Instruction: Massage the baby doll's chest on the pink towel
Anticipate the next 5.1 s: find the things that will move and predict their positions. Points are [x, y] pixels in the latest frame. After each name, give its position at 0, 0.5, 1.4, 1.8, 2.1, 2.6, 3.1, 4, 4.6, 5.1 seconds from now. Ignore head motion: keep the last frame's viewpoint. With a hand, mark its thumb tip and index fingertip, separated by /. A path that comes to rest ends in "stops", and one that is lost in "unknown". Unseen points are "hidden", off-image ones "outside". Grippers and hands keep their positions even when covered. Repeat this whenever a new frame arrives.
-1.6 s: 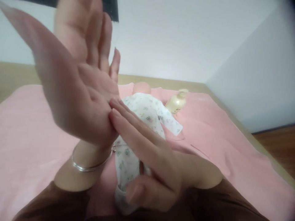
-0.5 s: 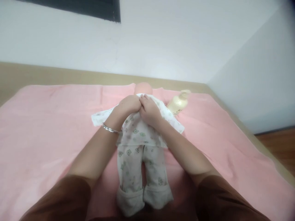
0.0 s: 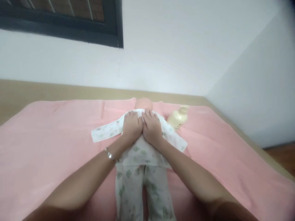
baby doll in white patterned pajamas: [143, 145] [140, 150] [143, 151] [143, 151] [142, 152] [142, 151] [143, 150] [143, 150] [142, 149] [143, 144]
left hand: [139, 118]/[139, 118] [134, 123]/[136, 115] [136, 124]/[138, 114] [136, 124]/[138, 114] [134, 123]/[138, 114] [135, 123]/[138, 114] stops
right hand: [145, 120]/[142, 113] [145, 125]/[142, 115] [146, 124]/[143, 116] [145, 125]/[143, 116] [139, 135]/[134, 124] [140, 134]/[138, 121] [143, 127]/[140, 116] [143, 125]/[141, 115] [144, 124]/[140, 115] unknown

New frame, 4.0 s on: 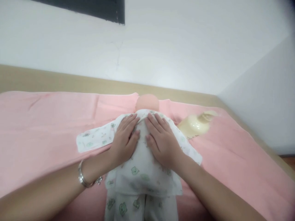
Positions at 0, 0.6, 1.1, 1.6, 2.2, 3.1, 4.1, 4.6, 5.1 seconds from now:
baby doll in white patterned pajamas: [143, 156] [143, 155] [149, 151] [148, 154] [148, 153] [144, 153] [149, 152] [146, 151] [146, 151]
left hand: [136, 131]/[140, 119] [136, 131]/[140, 119] [138, 131]/[141, 117] [139, 132]/[141, 118] [146, 139]/[147, 121] [142, 123]/[139, 114] [147, 135]/[144, 119] [144, 126]/[140, 116] [145, 125]/[141, 113]

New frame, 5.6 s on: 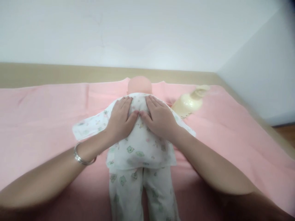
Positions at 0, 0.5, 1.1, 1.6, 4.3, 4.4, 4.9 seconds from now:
left hand: [136, 110]/[132, 99] [140, 117]/[133, 103] [134, 109]/[135, 102] [136, 112]/[133, 101] [132, 109]/[135, 101] [132, 108]/[134, 100] [132, 112]/[130, 99]
right hand: [141, 111]/[146, 97] [142, 111]/[147, 96] [141, 114]/[143, 101] [142, 111]/[145, 100] [141, 120]/[131, 106] [157, 106]/[146, 89] [244, 63]/[246, 36]

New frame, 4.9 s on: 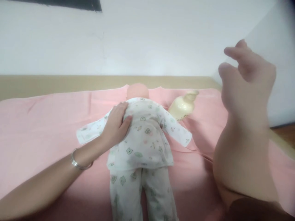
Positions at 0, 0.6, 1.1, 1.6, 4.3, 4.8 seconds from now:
left hand: [131, 116]/[129, 104] [174, 77]/[187, 87] [159, 85]/[175, 97] [112, 78]/[148, 90] unknown
right hand: [223, 71]/[222, 50] [188, 78]/[180, 76] [176, 82]/[178, 98] [173, 87]/[176, 97] outside/[61, 141] [82, 201]/[83, 130]

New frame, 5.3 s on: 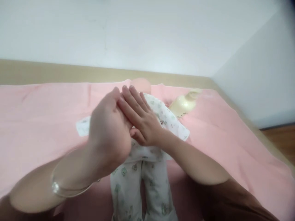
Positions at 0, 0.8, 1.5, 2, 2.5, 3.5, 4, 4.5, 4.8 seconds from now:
left hand: [120, 91]/[137, 84] [133, 93]/[137, 88] [137, 106]/[137, 95] [133, 105]/[136, 98] [133, 106]/[137, 99] [137, 111]/[138, 100] [141, 113]/[140, 102] [134, 105]/[137, 100] [136, 105]/[137, 99]
right hand: [114, 133]/[109, 102] [137, 104]/[131, 93] [142, 102]/[136, 95] [140, 108]/[135, 97] [137, 113]/[135, 101] [143, 109]/[148, 100] [145, 103]/[147, 100] [138, 116]/[138, 102] [141, 112]/[140, 98]

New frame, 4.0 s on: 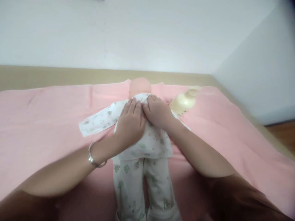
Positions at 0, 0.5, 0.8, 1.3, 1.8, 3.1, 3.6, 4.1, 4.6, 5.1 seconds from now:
left hand: [141, 113]/[140, 102] [134, 105]/[137, 100] [136, 105]/[137, 99] [136, 111]/[136, 98] [133, 103]/[135, 97] unknown
right hand: [144, 103]/[147, 100] [138, 115]/[138, 102] [141, 111]/[140, 98] [146, 103]/[146, 94] [139, 112]/[142, 100] [140, 109]/[144, 98] [144, 104]/[147, 96] [140, 114]/[140, 100] [144, 106]/[143, 96] [144, 105]/[144, 95]

